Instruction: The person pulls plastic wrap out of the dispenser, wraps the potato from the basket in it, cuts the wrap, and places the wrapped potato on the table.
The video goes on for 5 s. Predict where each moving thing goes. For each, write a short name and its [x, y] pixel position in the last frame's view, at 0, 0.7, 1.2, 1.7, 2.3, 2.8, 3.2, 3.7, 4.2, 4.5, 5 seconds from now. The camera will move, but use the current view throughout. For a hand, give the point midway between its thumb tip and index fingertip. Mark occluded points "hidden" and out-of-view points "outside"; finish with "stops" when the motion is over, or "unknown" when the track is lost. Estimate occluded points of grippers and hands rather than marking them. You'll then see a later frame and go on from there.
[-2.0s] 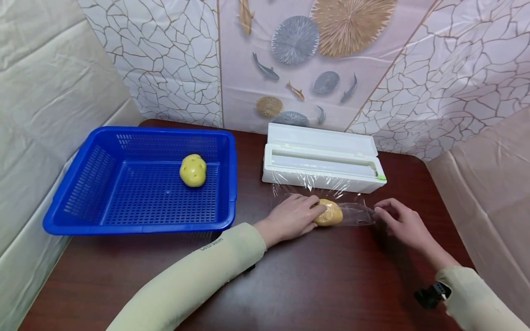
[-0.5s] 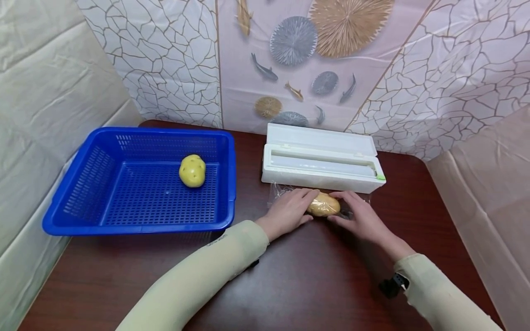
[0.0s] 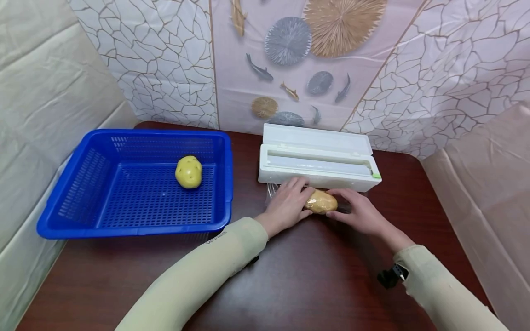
oblong tan potato: [320, 201] [321, 197] [323, 193] [324, 194] [325, 189] [327, 192] [328, 190] [330, 189] [330, 184] [329, 182] [332, 178]
clear plastic wrap sheet: [320, 198] [319, 194] [321, 193] [323, 192] [323, 188] [326, 191] [328, 189] [330, 187] [330, 183] [329, 181] [331, 177]
left hand: [318, 202] [319, 197] [322, 193] [324, 193] [322, 188] [323, 192] [321, 187] [324, 188] [325, 186] [325, 185] [324, 177]
right hand: [331, 202] [331, 196] [335, 192] [335, 195] [331, 191] [332, 194] [334, 191] [341, 184] [339, 187] [340, 181] [341, 177]

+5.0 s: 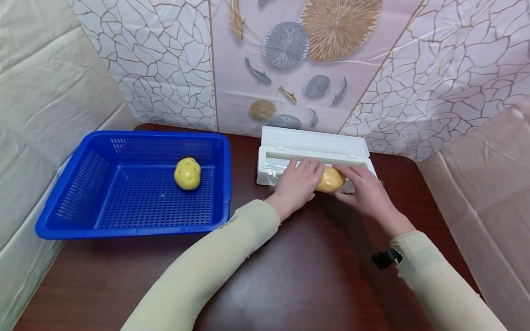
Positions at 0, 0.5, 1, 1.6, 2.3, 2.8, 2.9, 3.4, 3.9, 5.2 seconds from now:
oblong tan potato: [329, 179] [329, 177] [332, 167] [337, 146] [346, 134] [344, 177] [339, 188] [322, 210] [320, 208] [316, 205]
clear plastic wrap sheet: [328, 178] [329, 176] [331, 167] [335, 149] [345, 138] [344, 177] [340, 187] [323, 201] [322, 202] [316, 202]
white plastic wrap dispenser: [316, 161] [316, 161] [316, 161] [319, 172] [319, 169] [315, 167] stops
left hand: [321, 178] [321, 170] [324, 165] [329, 147] [337, 134] [335, 173] [332, 184] [322, 200] [319, 200] [308, 202]
right hand: [338, 179] [337, 178] [342, 166] [347, 147] [356, 135] [356, 176] [352, 187] [335, 209] [327, 209] [326, 208]

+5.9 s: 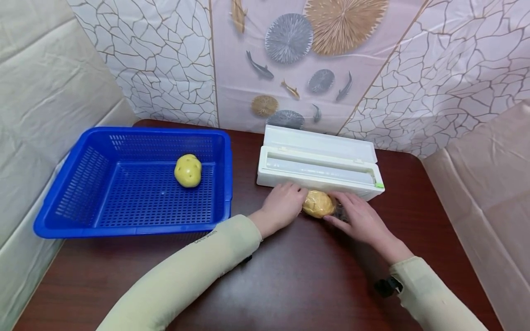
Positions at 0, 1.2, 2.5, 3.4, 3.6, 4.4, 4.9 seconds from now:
left hand: [307, 197] [342, 183] [383, 187] [383, 180] [384, 181] [353, 176] [316, 170]
right hand: [332, 205] [378, 188] [378, 187] [378, 187] [379, 187] stops

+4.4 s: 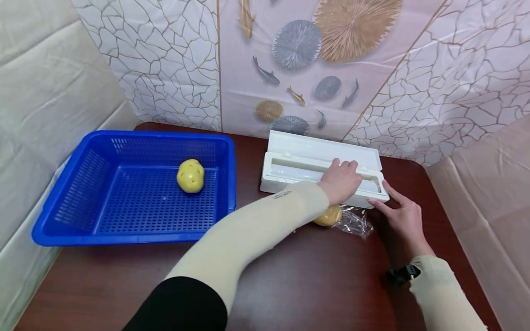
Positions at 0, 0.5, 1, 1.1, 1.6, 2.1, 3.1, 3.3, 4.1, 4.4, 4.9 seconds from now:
oblong tan potato: [327, 214] [327, 214] [327, 214] [327, 214] [327, 214] [327, 214] [327, 214] [327, 214] [327, 214] [333, 213] [338, 213]
clear plastic wrap sheet: [344, 219] [344, 219] [344, 219] [344, 219] [344, 219] [344, 219] [344, 219] [338, 219] [340, 218] [351, 220] [360, 223]
left hand: [358, 183] [321, 177] [293, 171] [289, 171] [286, 170] [301, 179] [304, 190] [304, 197] unknown
right hand: [381, 191] [382, 191] [382, 190] [382, 190] [383, 190] [382, 190] [375, 213] [373, 216] [367, 214] [372, 211] [368, 213]

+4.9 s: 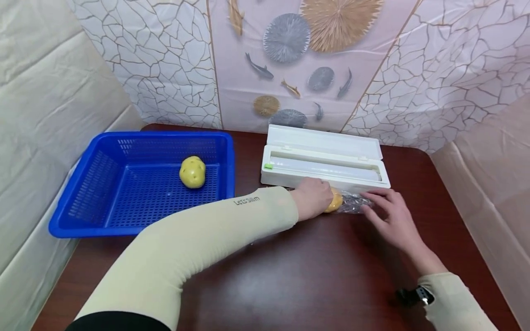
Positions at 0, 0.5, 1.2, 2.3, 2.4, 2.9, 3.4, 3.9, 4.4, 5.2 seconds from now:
oblong tan potato: [330, 200] [331, 200] [319, 216] [314, 222] [314, 221] [311, 222] stops
clear plastic wrap sheet: [339, 201] [335, 202] [318, 219] [310, 230] [309, 229] [307, 231] [308, 231] [308, 230] [307, 233] [302, 238]
left hand: [326, 198] [329, 202] [324, 215] [313, 224] [313, 224] [311, 227] [311, 226] [313, 224] [313, 223] [305, 226]
right hand: [366, 202] [346, 205] [333, 207] [341, 210] [339, 207] [331, 200] [328, 193] [325, 195] [321, 204] [320, 220]

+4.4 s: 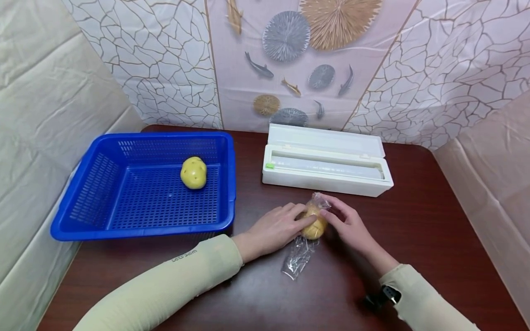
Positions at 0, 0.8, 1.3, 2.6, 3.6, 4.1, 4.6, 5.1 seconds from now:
oblong tan potato: [313, 222] [313, 224] [312, 225] [318, 223] [306, 228] [306, 232] [306, 236] [305, 236]
clear plastic wrap sheet: [309, 233] [304, 239] [303, 239] [313, 220] [303, 218] [303, 222] stops
left hand: [315, 223] [307, 225] [307, 223] [318, 228] [312, 235] [310, 238] [310, 243] [310, 244]
right hand: [323, 203] [323, 220] [319, 220] [345, 207] [332, 220] [326, 201] [309, 197] [307, 193]

